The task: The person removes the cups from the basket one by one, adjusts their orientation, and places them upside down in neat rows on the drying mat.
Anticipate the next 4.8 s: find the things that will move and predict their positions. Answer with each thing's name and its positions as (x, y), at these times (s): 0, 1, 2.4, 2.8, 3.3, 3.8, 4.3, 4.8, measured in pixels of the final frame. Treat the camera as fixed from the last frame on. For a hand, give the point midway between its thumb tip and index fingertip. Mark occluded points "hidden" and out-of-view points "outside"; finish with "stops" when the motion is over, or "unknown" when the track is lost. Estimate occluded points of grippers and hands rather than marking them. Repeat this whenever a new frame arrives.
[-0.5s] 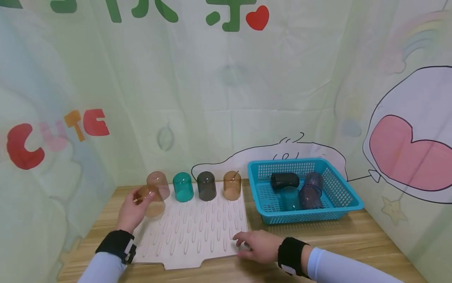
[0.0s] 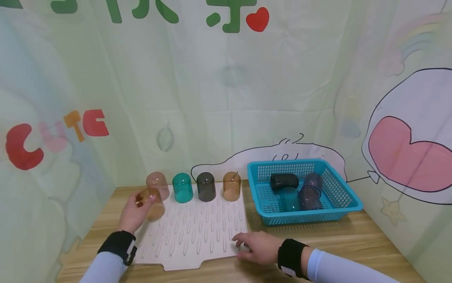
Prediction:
left hand: (140, 193) (139, 192) (195, 235) (196, 244) (197, 249) stops
right hand: (227, 248) (227, 248) (227, 249) (227, 249) (227, 247) (242, 216) (273, 194) (278, 195)

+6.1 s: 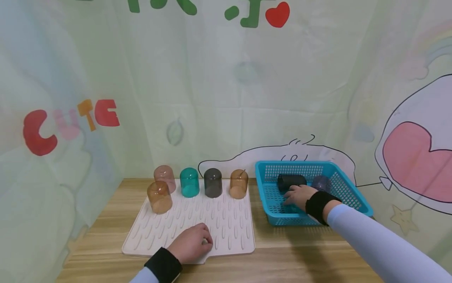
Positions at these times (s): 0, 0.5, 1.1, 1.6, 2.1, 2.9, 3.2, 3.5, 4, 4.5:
translucent teal cup: (294, 204) (294, 204) (291, 202) (289, 195) (286, 188) (277, 184) (270, 187) (263, 191) (253, 201) (246, 209)
left hand: (203, 244) (203, 243) (203, 243) (203, 244) (204, 243) (203, 243) (203, 243) (203, 242) (205, 235) (212, 208)
right hand: (282, 205) (283, 202) (281, 196) (279, 192) (276, 187) (267, 180) (261, 181) (255, 184) (244, 192) (235, 200)

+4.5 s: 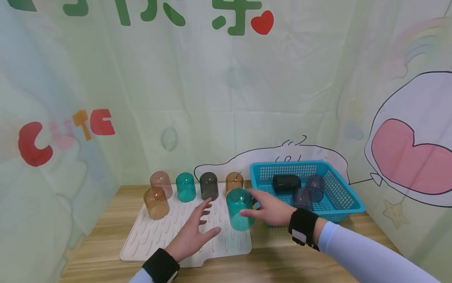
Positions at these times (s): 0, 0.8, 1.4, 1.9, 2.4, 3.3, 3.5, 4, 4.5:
translucent teal cup: (240, 209) (233, 215) (232, 217) (231, 219) (222, 217) (205, 209) (202, 206) (187, 199) (183, 202)
left hand: (209, 210) (221, 205) (225, 211) (224, 212) (217, 211) (198, 203) (195, 200) (180, 193) (176, 195)
right hand: (231, 201) (225, 207) (223, 210) (223, 208) (225, 212) (230, 243) (232, 246) (234, 251) (234, 252)

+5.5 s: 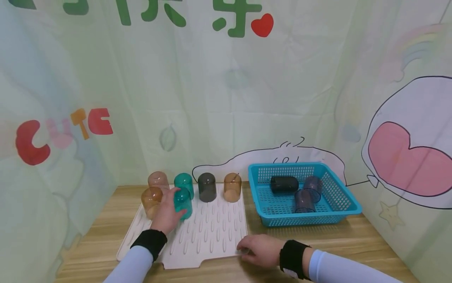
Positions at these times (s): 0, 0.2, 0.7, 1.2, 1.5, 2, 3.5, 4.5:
left hand: (174, 198) (174, 198) (174, 196) (182, 198) (193, 212) (199, 238) (198, 252) (198, 252)
right hand: (232, 253) (232, 253) (232, 254) (232, 254) (232, 253) (231, 253) (263, 184) (288, 187)

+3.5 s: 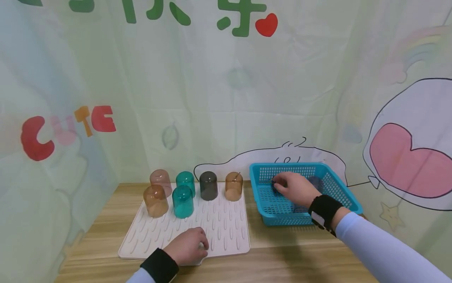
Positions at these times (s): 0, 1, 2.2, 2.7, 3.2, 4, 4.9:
translucent pink cup: (302, 204) (302, 204) (300, 200) (298, 200) (298, 199) (286, 185) (276, 179)
right hand: (264, 183) (289, 187) (290, 198) (288, 197) (287, 198) (276, 184) (265, 177)

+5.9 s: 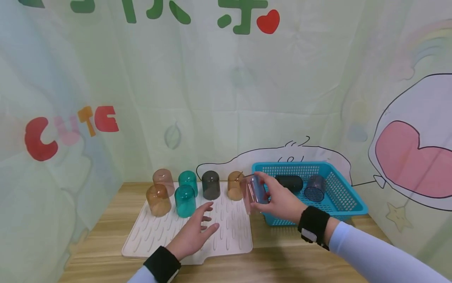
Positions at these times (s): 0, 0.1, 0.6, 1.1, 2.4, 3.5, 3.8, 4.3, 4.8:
translucent pink cup: (254, 193) (251, 196) (237, 208) (230, 215) (221, 219) (211, 203) stops
left hand: (209, 212) (209, 209) (211, 202) (215, 201) (211, 208) (202, 195) (204, 195) stops
right hand: (245, 188) (242, 191) (228, 202) (219, 209) (224, 215) (234, 248) stops

